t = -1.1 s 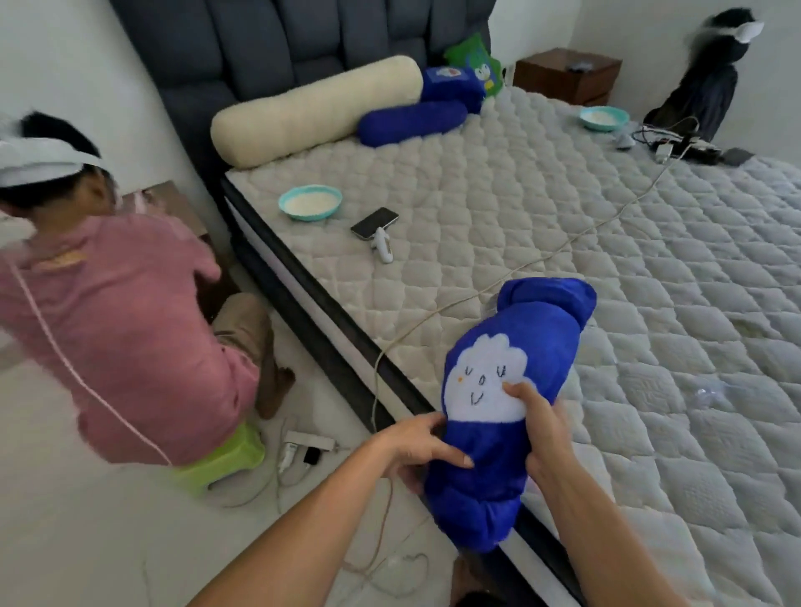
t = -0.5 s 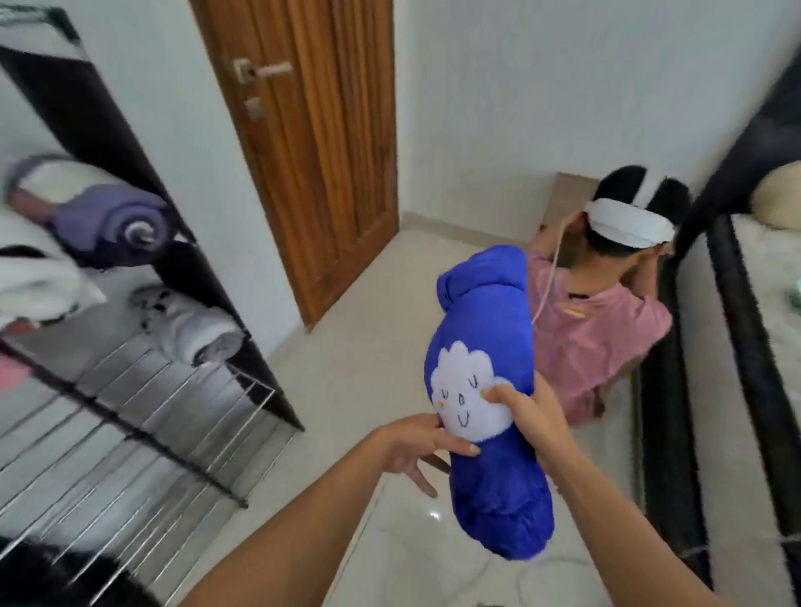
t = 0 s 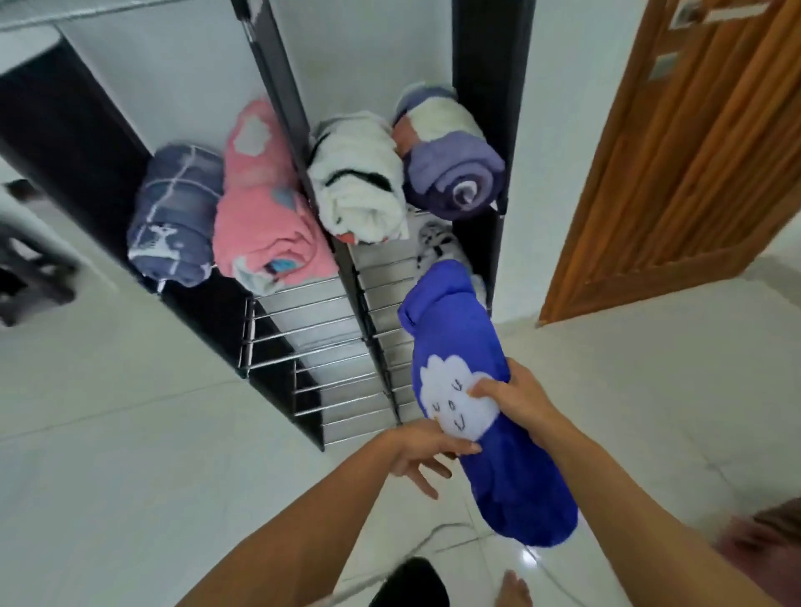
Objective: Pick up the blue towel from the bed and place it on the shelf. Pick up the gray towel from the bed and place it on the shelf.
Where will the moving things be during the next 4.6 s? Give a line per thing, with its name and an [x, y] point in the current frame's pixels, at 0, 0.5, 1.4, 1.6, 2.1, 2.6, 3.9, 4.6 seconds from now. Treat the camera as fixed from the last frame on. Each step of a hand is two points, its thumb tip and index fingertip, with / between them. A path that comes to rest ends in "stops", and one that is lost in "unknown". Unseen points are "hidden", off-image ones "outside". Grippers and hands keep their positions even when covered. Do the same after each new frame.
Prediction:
blue rolled towel with cloud face: [478, 400] [408, 317] [395, 316] [394, 316] stops
left hand: [485, 452]/[470, 441] [428, 354]/[407, 357] [399, 348]/[391, 327] [392, 351]/[388, 336] [449, 395]/[442, 399] outside unknown
right hand: [470, 388]/[475, 365] [399, 291]/[409, 285] [413, 317]/[410, 298] [416, 320]/[417, 301] [494, 410]/[506, 402] outside unknown

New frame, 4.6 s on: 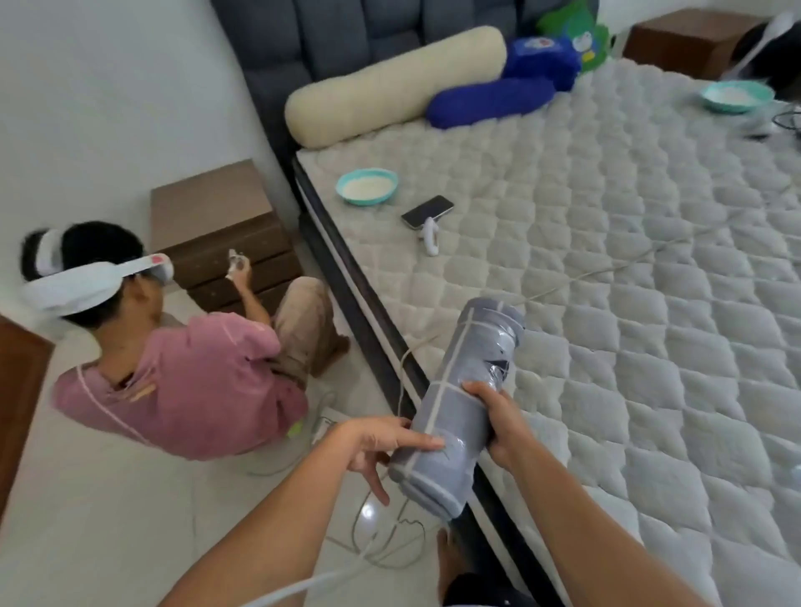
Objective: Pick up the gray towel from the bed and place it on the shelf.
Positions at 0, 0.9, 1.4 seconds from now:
left hand: [443, 448]/[424, 443] outside outside
right hand: [457, 385]/[467, 384] outside unknown

